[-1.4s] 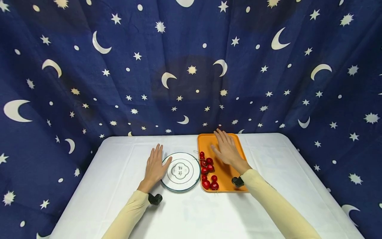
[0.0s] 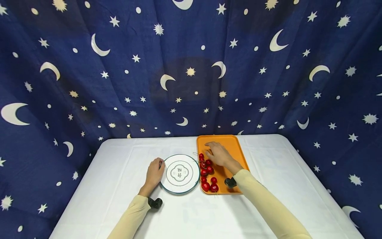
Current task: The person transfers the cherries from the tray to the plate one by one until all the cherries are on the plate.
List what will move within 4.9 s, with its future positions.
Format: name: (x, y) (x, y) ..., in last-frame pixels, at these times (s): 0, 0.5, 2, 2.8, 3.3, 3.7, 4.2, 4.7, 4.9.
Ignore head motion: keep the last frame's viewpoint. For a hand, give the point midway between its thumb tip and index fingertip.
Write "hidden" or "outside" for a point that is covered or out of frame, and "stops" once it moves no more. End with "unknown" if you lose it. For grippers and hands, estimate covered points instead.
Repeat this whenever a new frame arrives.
small red cherry: (201, 155) hidden hidden hidden (202, 147) (196, 153) (190, 159) (185, 160) (183, 160)
right hand: (211, 149) (207, 149) (203, 157) (207, 153) (205, 149) (202, 149) (196, 154) stops

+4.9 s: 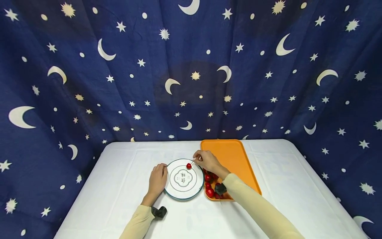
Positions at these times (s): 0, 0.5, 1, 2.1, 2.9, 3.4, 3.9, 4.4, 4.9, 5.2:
small red cherry: hidden hidden hidden (196, 162) (191, 169) stops
right hand: (200, 160) (204, 163) (205, 161) (204, 156) (205, 159) (211, 163) (209, 165) (209, 166) (211, 160) (209, 156)

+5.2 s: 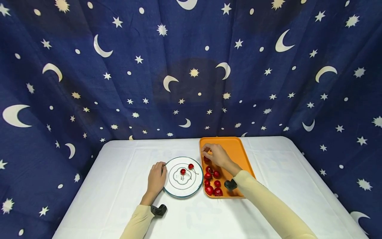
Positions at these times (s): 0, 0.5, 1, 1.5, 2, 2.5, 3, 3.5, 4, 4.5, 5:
large red cherry: (207, 159) (200, 158) (187, 160) (186, 163) stops
large red cherry: (217, 175) (217, 175) (217, 175) (217, 175) (217, 175) (217, 175) (217, 174) (212, 163) (205, 162) (196, 161) (193, 166)
right hand: (208, 153) (203, 153) (198, 154) (199, 157) (206, 155) (211, 166) (214, 170) (216, 162) (210, 159) (205, 162) (206, 165)

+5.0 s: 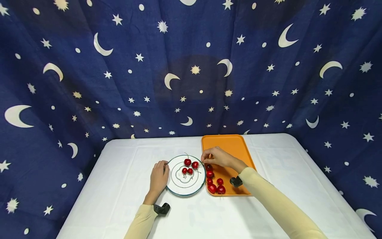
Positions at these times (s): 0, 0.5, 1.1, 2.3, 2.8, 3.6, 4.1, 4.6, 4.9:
dark red cherry: (209, 167) (209, 167) (209, 168) (205, 156) (201, 163) (199, 169) stops
right hand: (209, 163) (210, 159) (214, 168) (210, 157) (207, 164) (204, 171) (208, 165) (211, 164) (214, 166)

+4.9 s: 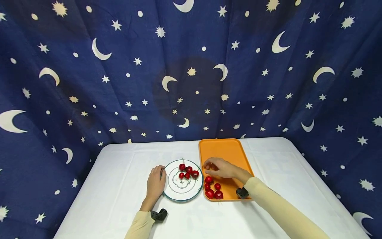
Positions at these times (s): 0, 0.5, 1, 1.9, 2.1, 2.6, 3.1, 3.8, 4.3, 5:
large red cherry: (209, 180) (208, 179) (209, 174) (199, 163) (197, 164) (195, 167) stops
right hand: (211, 170) (215, 179) (215, 176) (204, 165) (203, 166) (201, 168) (206, 167) (207, 184) (208, 191) (208, 191)

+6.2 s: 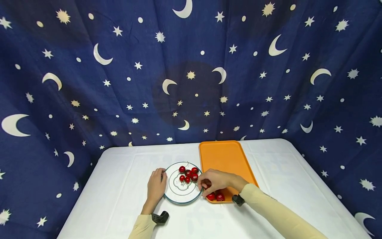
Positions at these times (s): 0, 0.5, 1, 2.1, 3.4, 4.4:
small red cherry: hidden hidden (206, 185) (201, 176) (197, 186) (197, 186)
right hand: (207, 195) (206, 195) (207, 192) (208, 173) (215, 185) (218, 195)

